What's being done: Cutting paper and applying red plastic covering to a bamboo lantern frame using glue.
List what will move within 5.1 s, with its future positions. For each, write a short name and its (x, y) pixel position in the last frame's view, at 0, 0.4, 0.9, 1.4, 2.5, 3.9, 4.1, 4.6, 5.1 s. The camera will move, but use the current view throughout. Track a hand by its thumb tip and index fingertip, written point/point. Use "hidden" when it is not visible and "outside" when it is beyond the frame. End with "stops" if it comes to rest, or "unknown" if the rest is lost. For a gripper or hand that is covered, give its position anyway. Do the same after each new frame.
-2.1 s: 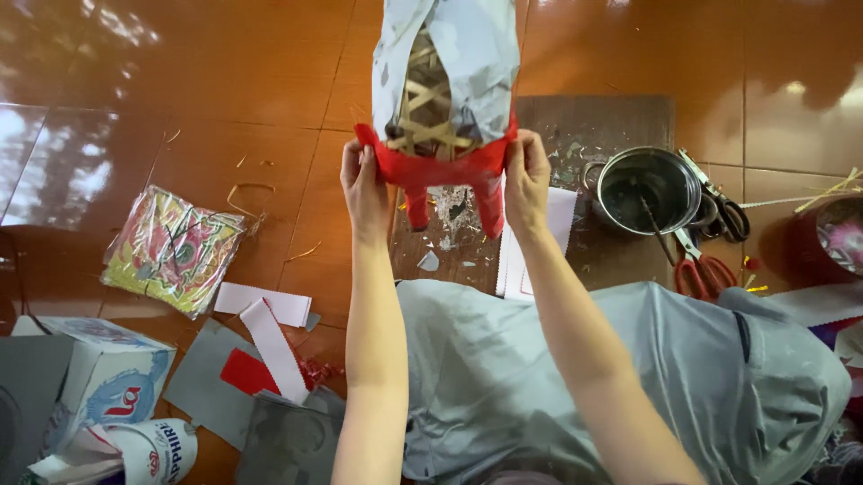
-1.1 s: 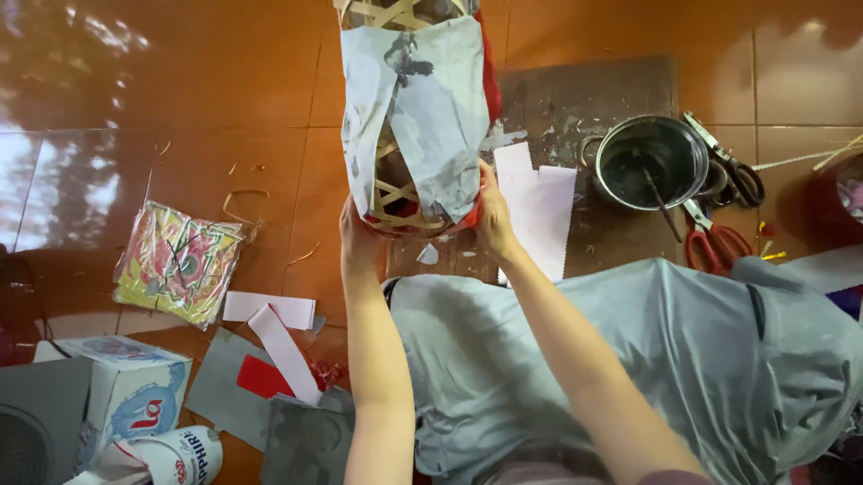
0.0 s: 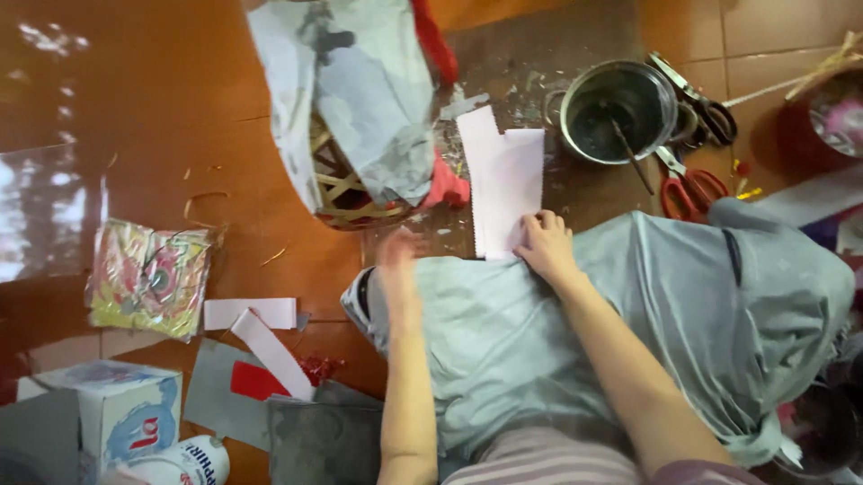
thin dark glue brush: (631, 155) (631, 155) (631, 155) (631, 155) (542, 193) (520, 189) (488, 168) (496, 179) (613, 151)
red strip with white backing: (520, 189) (519, 188) (513, 186) (506, 205) (501, 194) (492, 193) stops
left hand: (406, 247)/(408, 237) (498, 224)/(497, 218) (497, 224)/(500, 218) (495, 225)/(503, 224) (498, 221)/(499, 205) (489, 222)/(500, 218) (492, 227)/(500, 221) (497, 228)/(505, 222) (498, 210)/(509, 202)
right hand: (516, 250)/(522, 215) (519, 243)/(518, 220) (512, 238)/(513, 221) (538, 215)/(545, 200) (569, 213)/(565, 204) (554, 224)/(537, 199) (511, 204)/(498, 187) (521, 216)/(507, 197) (621, 175)/(636, 170)

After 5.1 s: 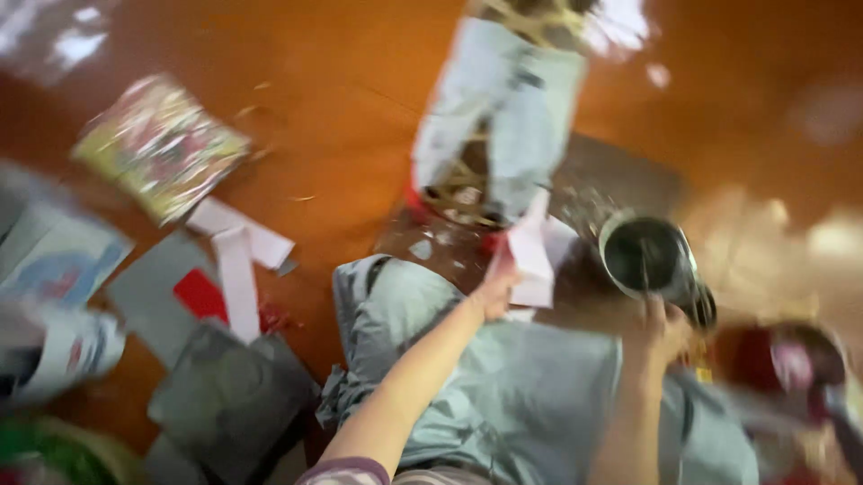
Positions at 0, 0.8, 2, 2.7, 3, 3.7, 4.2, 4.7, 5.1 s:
thin dark glue brush: (646, 276) (659, 297) (659, 297) (659, 297) (659, 297) (659, 297) (659, 297) (659, 297) (662, 279)
red strip with white backing: (530, 259) (517, 298) (497, 225) stops
left hand: (525, 275)/(536, 274) (510, 290)/(515, 281) (423, 172)/(433, 177) (438, 166)/(456, 156) (415, 175)/(416, 150) (420, 251)/(412, 234) (516, 229)/(523, 205) (492, 325)/(496, 313) (547, 318)/(526, 296)
right hand: (643, 298)/(654, 302) (536, 306)/(544, 287) (572, 214)/(559, 212) (559, 203)/(550, 177) (556, 223)/(573, 194) (523, 286)/(527, 277) (491, 255)/(493, 243) (491, 258)/(502, 234) (629, 290)/(637, 276)

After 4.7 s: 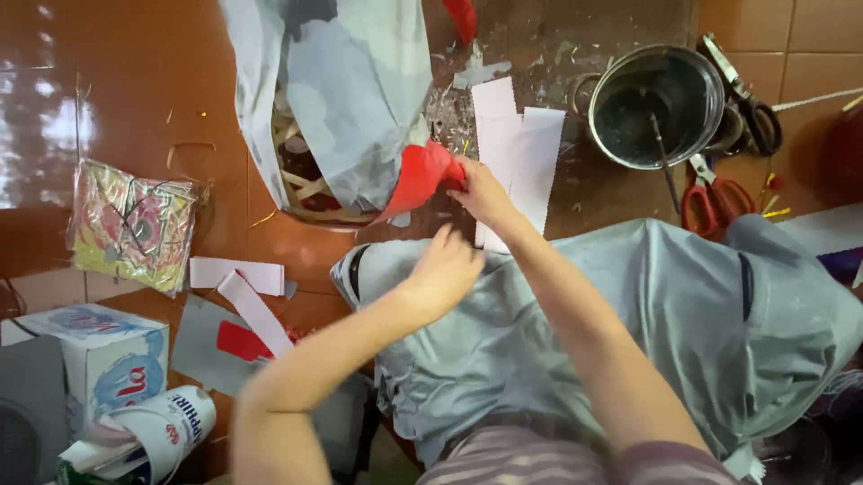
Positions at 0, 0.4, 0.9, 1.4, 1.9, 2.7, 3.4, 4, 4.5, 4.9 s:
thin dark glue brush: (663, 160) (646, 136) (664, 145) (551, 184) (538, 246) (533, 182) (525, 160) (613, 167) (637, 179) (637, 179)
red strip with white backing: (499, 155) (499, 155) (499, 176) (515, 193) (516, 180) (510, 185) (514, 186) (506, 199) (504, 245) (419, 301)
left hand: (466, 277)/(467, 261) (534, 230)/(505, 214) (521, 229)/(510, 216) (513, 231)/(512, 212) (514, 215)/(518, 210) (498, 212)/(511, 211) (497, 212)/(508, 211) (493, 225)/(509, 223) (482, 250)/(477, 218) (401, 311)/(393, 302)
right hand: (449, 194)/(449, 161) (609, 167)/(613, 147) (682, 178)/(679, 166) (584, 227)/(570, 198) (572, 293)/(562, 273) (550, 226)/(547, 206) (548, 211)/(541, 183) (619, 192)/(616, 161) (529, 245)/(533, 237) (490, 268)/(475, 256)

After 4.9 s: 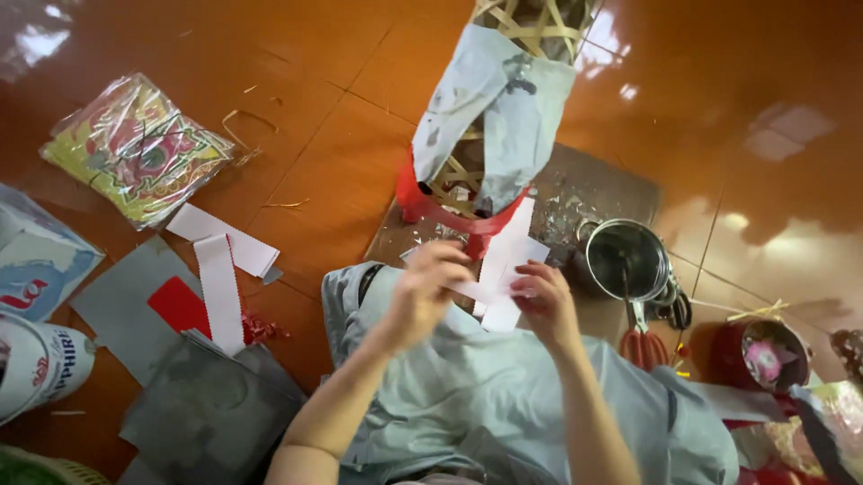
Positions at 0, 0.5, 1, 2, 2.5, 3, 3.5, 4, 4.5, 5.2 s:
thin dark glue brush: (627, 290) (627, 290) (627, 290) (627, 290) (627, 290) (627, 290) (627, 290) (627, 290) (640, 274) (582, 284)
red strip with white backing: (483, 291) (450, 213) (444, 207) (443, 223) (437, 230) (444, 216) (447, 227) stops
red strip with white backing: (526, 263) (526, 263) (526, 263) (526, 263) (526, 263) (526, 263) (526, 263) (513, 260) (515, 279) (517, 276)
left hand: (460, 296)/(467, 282) (365, 168)/(377, 167) (377, 137)/(390, 131) (386, 152)/(396, 151) (381, 163)/(399, 154) (388, 178)/(399, 140) (356, 193)/(347, 170) (493, 279)/(497, 292) (495, 288)/(500, 289) (503, 291)/(509, 290)
right hand: (517, 303)/(512, 286) (528, 210)/(522, 196) (521, 196)/(512, 182) (521, 198)/(513, 202) (514, 196)/(519, 171) (488, 214)/(514, 175) (512, 249)/(528, 221) (495, 297)/(504, 286) (646, 302)/(647, 301) (589, 316)/(591, 299)

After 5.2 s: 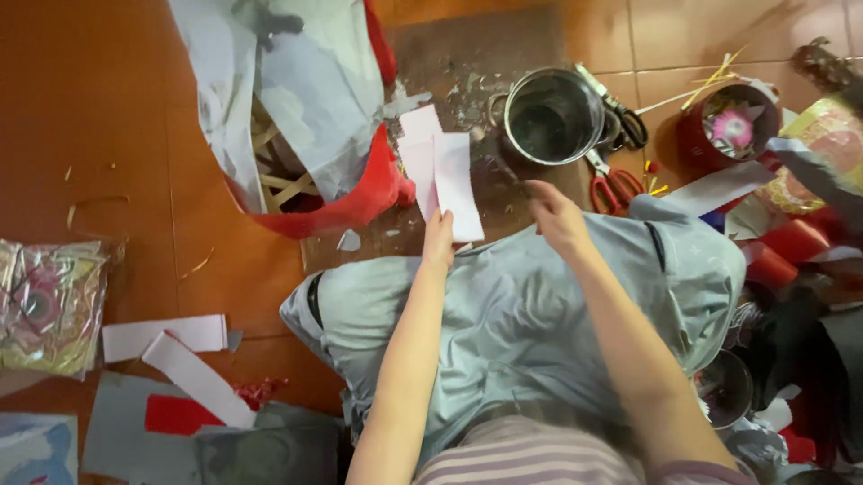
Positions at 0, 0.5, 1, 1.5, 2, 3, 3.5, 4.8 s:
thin dark glue brush: (512, 175) (475, 185) (491, 265) (470, 164) (462, 161) (546, 181) stops
red strip with white backing: (457, 186) (460, 188) (456, 180) (454, 179) (457, 188) (445, 218) (424, 257) (265, 235)
left hand: (450, 211)/(455, 205) (456, 223)/(459, 217) (447, 215)/(455, 213) (446, 215)/(454, 210) (446, 216)/(457, 213) (437, 230)/(451, 222) (434, 256)/(429, 248) (157, 181)/(181, 209)
right hand: (537, 201)/(532, 181) (506, 227)/(495, 200) (526, 295)/(522, 292) (493, 205)/(485, 182) (487, 203)/(480, 178) (473, 264)/(458, 262) (447, 263)/(447, 237) (377, 170)/(366, 158)

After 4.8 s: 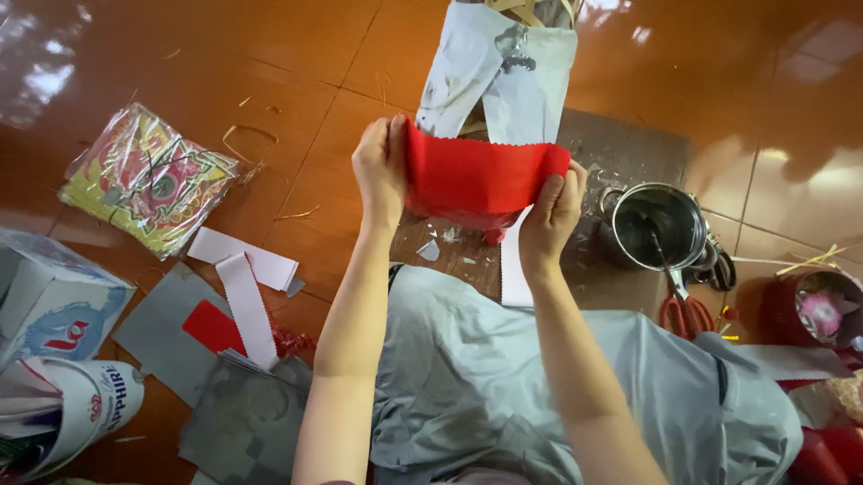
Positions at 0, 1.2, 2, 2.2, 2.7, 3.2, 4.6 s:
thin dark glue brush: (662, 259) (662, 259) (662, 259) (668, 248) (648, 260) (578, 240) (586, 243)
red strip with white backing: (483, 172) (475, 172) (505, 187) stops
left hand: (399, 117)/(393, 145) (399, 156)/(409, 121) (449, 269)/(449, 261) (526, 296)/(503, 281) (518, 293)/(501, 272) (518, 297)/(521, 292) (505, 285)/(511, 286)
right hand: (557, 172)/(543, 164) (518, 198)/(545, 149) (627, 268)/(642, 257) (662, 271)/(660, 267) (637, 300)/(634, 287) (575, 287)/(571, 269) (571, 293)/(572, 262)

